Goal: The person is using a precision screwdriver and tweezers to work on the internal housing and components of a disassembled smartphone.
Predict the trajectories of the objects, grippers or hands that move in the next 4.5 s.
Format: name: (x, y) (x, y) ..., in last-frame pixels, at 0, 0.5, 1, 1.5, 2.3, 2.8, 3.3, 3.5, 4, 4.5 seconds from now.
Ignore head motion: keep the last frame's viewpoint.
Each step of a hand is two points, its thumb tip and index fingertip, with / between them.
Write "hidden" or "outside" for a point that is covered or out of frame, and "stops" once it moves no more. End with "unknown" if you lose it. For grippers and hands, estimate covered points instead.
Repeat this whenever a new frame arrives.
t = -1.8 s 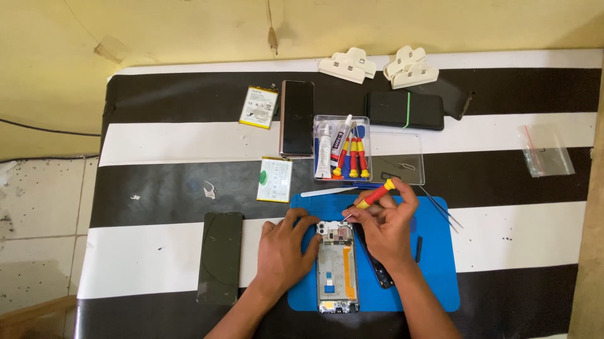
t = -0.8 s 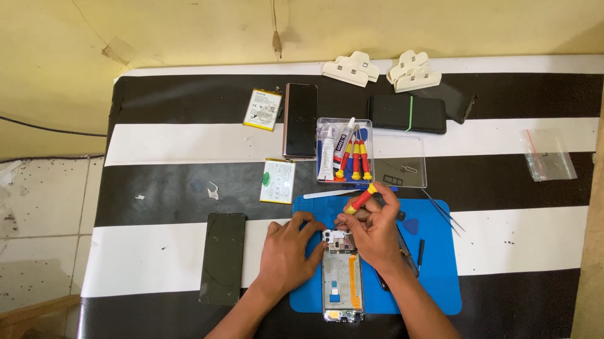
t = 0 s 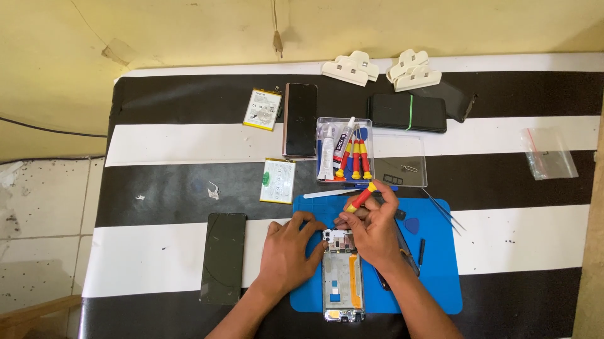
red and yellow precision screwdriver: (361, 200) (360, 199) (361, 199) (362, 202) (358, 204) (341, 216) (339, 225) stops
right hand: (345, 216)/(370, 184) (344, 217)/(370, 185) (344, 217)/(370, 185) (345, 219)/(371, 187) (342, 221)/(366, 190) (334, 234)/(340, 212) (338, 236)/(341, 222) (336, 234)/(338, 223) (328, 240)/(335, 222) (338, 230)/(333, 218)

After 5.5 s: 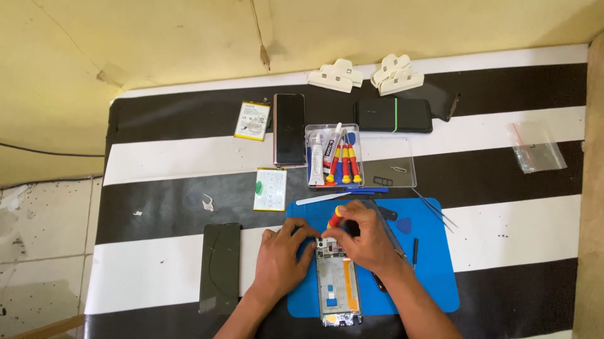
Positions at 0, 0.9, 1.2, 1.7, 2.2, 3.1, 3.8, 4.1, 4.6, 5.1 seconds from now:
red and yellow precision screwdriver: (335, 218) (324, 225) (323, 223) (331, 223) (325, 223) (415, 207) stops
right hand: (327, 234)/(335, 214) (327, 233)/(324, 218) (328, 236)/(320, 214) (328, 230)/(328, 227) (322, 237)/(327, 218) (399, 219)/(429, 194) (403, 219)/(431, 195) (401, 221)/(429, 196) stops

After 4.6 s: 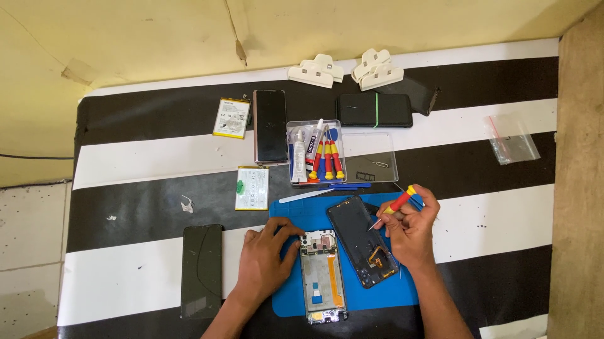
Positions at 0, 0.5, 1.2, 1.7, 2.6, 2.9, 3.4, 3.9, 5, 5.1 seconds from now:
red and yellow precision screwdriver: (398, 202) (397, 203) (400, 200) (405, 200) (408, 200) (395, 213) (372, 226) (395, 213) (375, 220) (373, 221)
opened phone chassis with orange flex cable: (323, 277) (323, 276) (322, 276) (322, 276) (323, 276) (322, 276) (321, 275) (322, 276) (316, 294) (316, 295)
left hand: (298, 242)/(301, 231) (298, 242)/(300, 231) (298, 242)/(300, 231) (298, 242)/(300, 231) (298, 241)/(300, 232) (298, 240)/(300, 231) (298, 241)/(300, 232) (297, 242)/(300, 231) (316, 262)/(317, 244) (316, 262)/(315, 246)
right hand: (383, 217)/(408, 191) (382, 216)/(407, 190) (384, 213)/(414, 189) (387, 210)/(419, 190) (389, 211)/(424, 191) (376, 225)/(412, 202) (356, 239)/(387, 216) (373, 223)/(410, 201) (357, 235)/(389, 207) (356, 236)/(387, 208)

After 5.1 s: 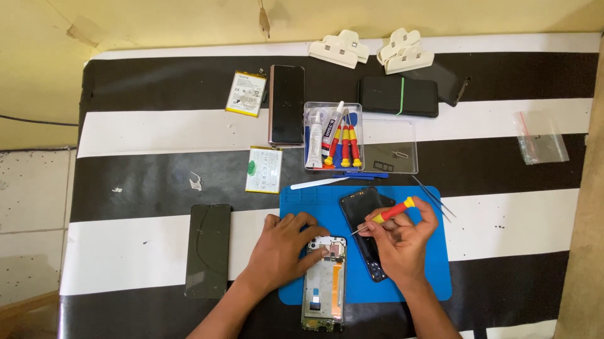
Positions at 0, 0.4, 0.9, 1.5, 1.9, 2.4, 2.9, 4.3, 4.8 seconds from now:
red and yellow precision screwdriver: (390, 213) (381, 215) (380, 214) (372, 224) (365, 231) (361, 235) (357, 236) (359, 230) (365, 227)
right hand: (370, 227)/(406, 201) (363, 230)/(394, 203) (363, 229)/(394, 203) (355, 237)/(386, 211) (351, 244)/(358, 234) (357, 242)/(358, 227) (341, 249)/(356, 231) (355, 236)/(366, 225) (354, 237)/(360, 228)

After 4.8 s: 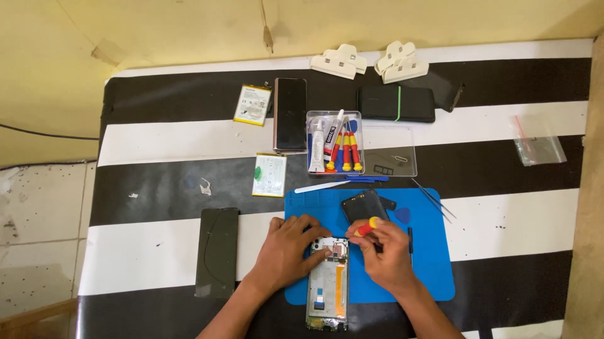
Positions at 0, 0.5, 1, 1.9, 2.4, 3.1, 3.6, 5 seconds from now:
red and yellow precision screwdriver: (365, 228) (423, 205) (418, 203) (377, 211) (370, 203) stops
opened phone chassis with orange flex cable: (327, 282) (326, 276) (321, 268) stops
left hand: (331, 251)/(328, 234) (326, 243)/(324, 228) (319, 234)/(317, 219) (327, 244)/(326, 221) stops
right hand: (355, 238)/(361, 229) (401, 216)/(440, 194) (398, 214)/(434, 192) (359, 224)/(390, 200) (350, 222)/(381, 191) stops

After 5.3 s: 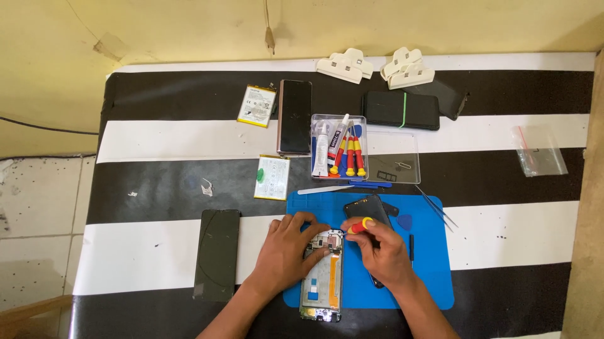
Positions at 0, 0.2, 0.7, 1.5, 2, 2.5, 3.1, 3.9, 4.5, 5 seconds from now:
right hand: (351, 237)/(356, 224) (347, 247)/(365, 227) (350, 236)/(357, 216) (349, 235)/(367, 210) (352, 227)/(360, 213) (342, 228)/(349, 214) (349, 235)/(363, 210) (352, 229)/(363, 215) (353, 229)/(367, 214) (348, 226)/(342, 235)

